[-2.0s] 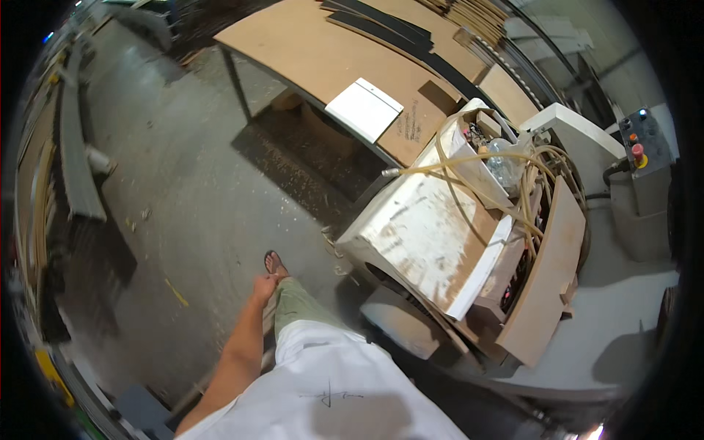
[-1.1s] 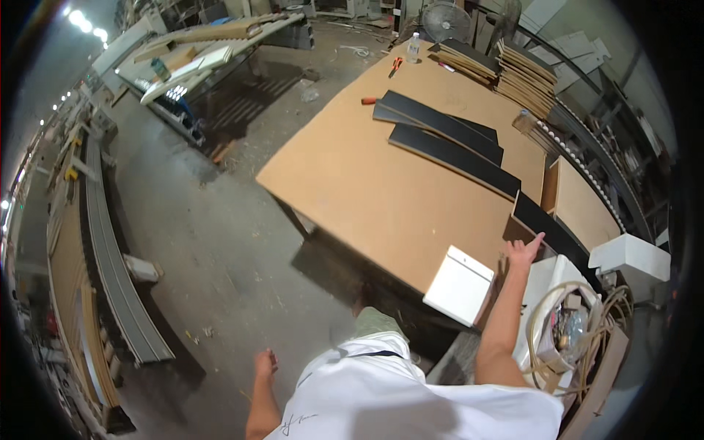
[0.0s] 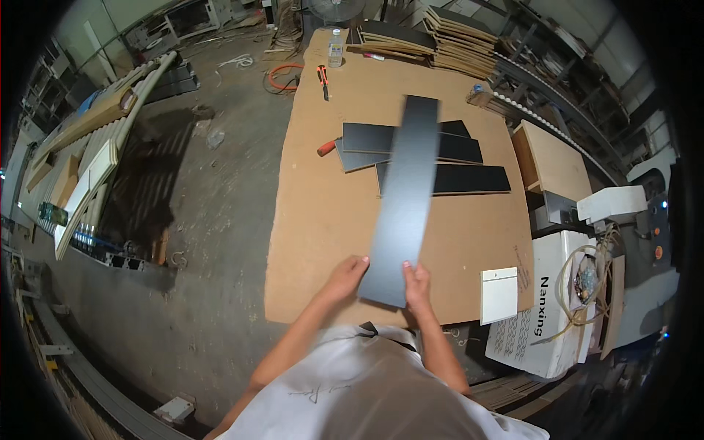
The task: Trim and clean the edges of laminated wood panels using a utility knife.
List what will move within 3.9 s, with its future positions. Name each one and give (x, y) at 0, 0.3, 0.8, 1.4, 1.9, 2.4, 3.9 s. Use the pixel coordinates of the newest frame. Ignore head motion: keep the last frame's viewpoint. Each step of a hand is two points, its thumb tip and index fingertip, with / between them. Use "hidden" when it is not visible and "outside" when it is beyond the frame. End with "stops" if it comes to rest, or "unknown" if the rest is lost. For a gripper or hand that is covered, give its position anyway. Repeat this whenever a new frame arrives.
black laminated panel: (407, 198) (320, 174) (323, 120) (319, 114) stops
stack of black laminated panels: (380, 142) (380, 142) (380, 142) (380, 142) (380, 142) (380, 142) (399, 179)
black laminated panel: (456, 179) (456, 179) (456, 179) (456, 179) (456, 179) (456, 179) (380, 247)
left hand: (363, 257)/(364, 261) (306, 225)/(304, 237) (289, 133)/(279, 147) (266, 216)/(267, 219) (338, 269)/(339, 270) (388, 245)/(377, 230) (331, 290)/(303, 260)
right hand: (409, 262)/(402, 263) (354, 246)/(351, 248) (379, 306)/(380, 304) (400, 296)/(401, 293) (418, 294)/(417, 292) (425, 290)/(424, 289) (429, 195)/(406, 160)

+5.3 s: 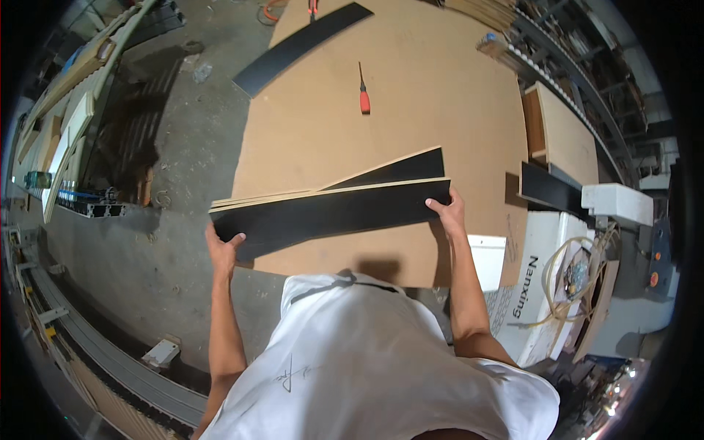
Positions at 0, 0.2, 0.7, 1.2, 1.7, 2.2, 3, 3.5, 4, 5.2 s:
stack of black laminated panels: (333, 211) (332, 230) (336, 250) (350, 249) (363, 232) (366, 244) (362, 222) (355, 221) (340, 220) (342, 228)
left hand: (242, 236)/(222, 221) (238, 255)/(212, 235) (248, 273)/(220, 245) (323, 270)/(303, 222) (347, 245)/(326, 226) (358, 249)/(354, 216) (347, 234)/(358, 204) (350, 233)/(346, 201) (344, 232)/(344, 206) (107, 219)/(92, 208)
right hand: (427, 204)/(434, 190) (432, 230)/(442, 212) (447, 254)/(461, 221) (434, 249)/(450, 223) (433, 255)/(437, 248) (397, 246)/(393, 249) (447, 234)/(467, 230) (448, 229)/(454, 230) (445, 236)/(454, 232) (384, 245)/(403, 219)

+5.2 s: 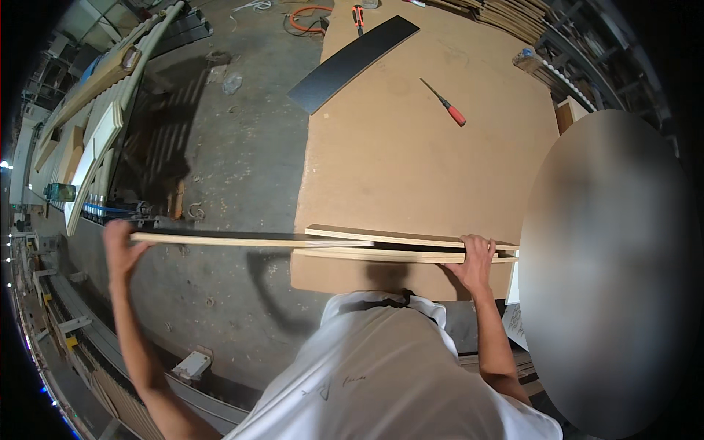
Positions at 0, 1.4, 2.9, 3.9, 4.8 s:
stack of black laminated panels: (407, 249) (404, 232) (387, 219) (397, 264) (382, 260)
black laminated panel: (251, 239) (380, 74) stops
black laminated panel: (586, 204) (586, 204) (586, 204) (556, 193) (387, 236)
left hand: (152, 243)/(134, 232) (384, 226)/(384, 181) (384, 234)/(370, 213) (398, 277)/(400, 254) (411, 276)/(406, 249)
right hand: (444, 263)/(463, 239) (446, 251)/(462, 237) (513, 229)/(504, 225) (538, 236)/(522, 230) (454, 248)/(465, 250)

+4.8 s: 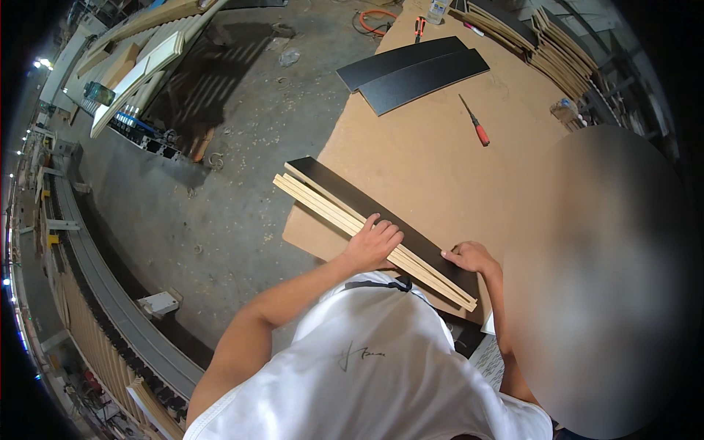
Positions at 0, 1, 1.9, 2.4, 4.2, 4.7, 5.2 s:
stack of black laminated panels: (374, 240) (364, 226) (377, 241) (388, 248) (363, 228) (367, 236) (381, 239)
black laminated panel: hidden (585, 251) (585, 251) (585, 251) (487, 111) (492, 104) (492, 104)
left hand: (397, 264)/(400, 235) (298, 183)/(275, 166) (353, 213)/(342, 175) (370, 252)/(371, 225) (383, 258)/(384, 228) (383, 255)/(385, 241) (389, 262)/(385, 238)
right hand: (446, 255)/(456, 261) (438, 288)/(453, 270) (437, 292)/(451, 276) (550, 251)/(564, 246) (473, 123)/(473, 125) (475, 135)/(473, 135) (491, 289)/(495, 281)

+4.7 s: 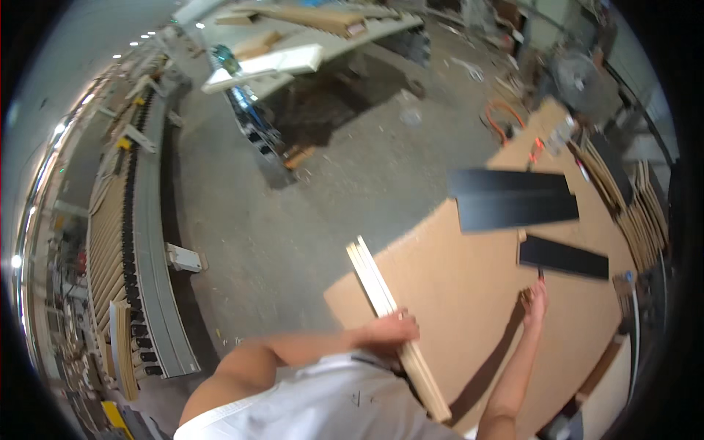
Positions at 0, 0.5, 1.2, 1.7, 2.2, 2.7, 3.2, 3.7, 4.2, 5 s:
stack of black laminated panels: (396, 328) (405, 338) (410, 348) (408, 341) (405, 345) (402, 350) (406, 346) (406, 346) (406, 346) (402, 329)
black laminated panel: hidden hidden hidden hidden outside outside (554, 404) (518, 361) (516, 343) (404, 337)
left hand: (398, 350)/(407, 340) (399, 360)/(409, 339) (389, 336)/(405, 318) (387, 331)/(404, 313) (385, 336)/(399, 317) (385, 359)/(401, 333) (430, 339)/(420, 328) (498, 319)/(502, 296) (505, 308)/(491, 295) (409, 314)/(408, 297)
right hand: (537, 283)/(536, 281) (466, 423)/(474, 418) (429, 410)/(445, 403) (410, 398)/(443, 394) (427, 408)/(443, 402) (549, 429)/(541, 427) (532, 395)/(535, 391) (472, 347)/(481, 339) (466, 380)/(475, 371) (438, 356)/(441, 358)

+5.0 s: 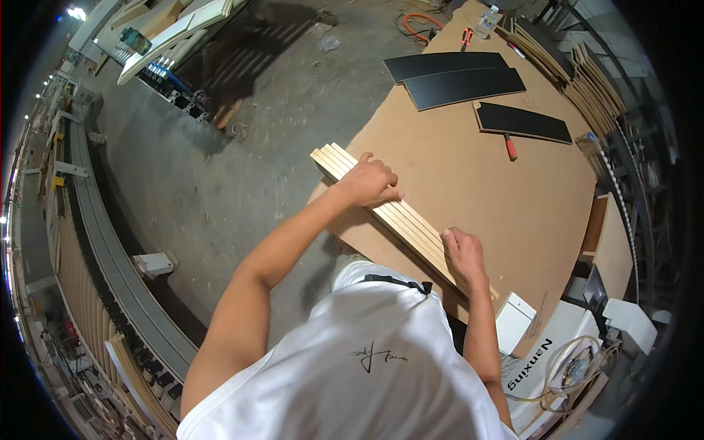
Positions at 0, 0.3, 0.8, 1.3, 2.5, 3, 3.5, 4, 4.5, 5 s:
stack of black laminated panels: (398, 220) (397, 217) (390, 233) (391, 237) (409, 242) (425, 209) (414, 207) (399, 211) (398, 209) (394, 205)
pair of black laminated panels: hidden hidden hidden hidden (387, 256) (374, 254) (363, 236) (359, 230) (362, 228) (380, 215)
left hand: (398, 201)/(390, 187) (380, 226)/(387, 193) (369, 239)/(384, 210) (366, 230)/(378, 199) (378, 223)/(380, 204) (388, 184)/(392, 164) (380, 182)/(384, 164) (365, 184)/(375, 166) (374, 191)/(383, 173) (367, 205)/(386, 182)
right hand: (445, 234)/(448, 237) (419, 265)/(445, 229) (407, 284)/(428, 263) (401, 271)/(423, 251) (382, 272)/(400, 279) (390, 250)/(399, 258) (372, 227)/(385, 238) (359, 242)/(377, 243) (370, 292)/(384, 272) (400, 272)/(423, 269)

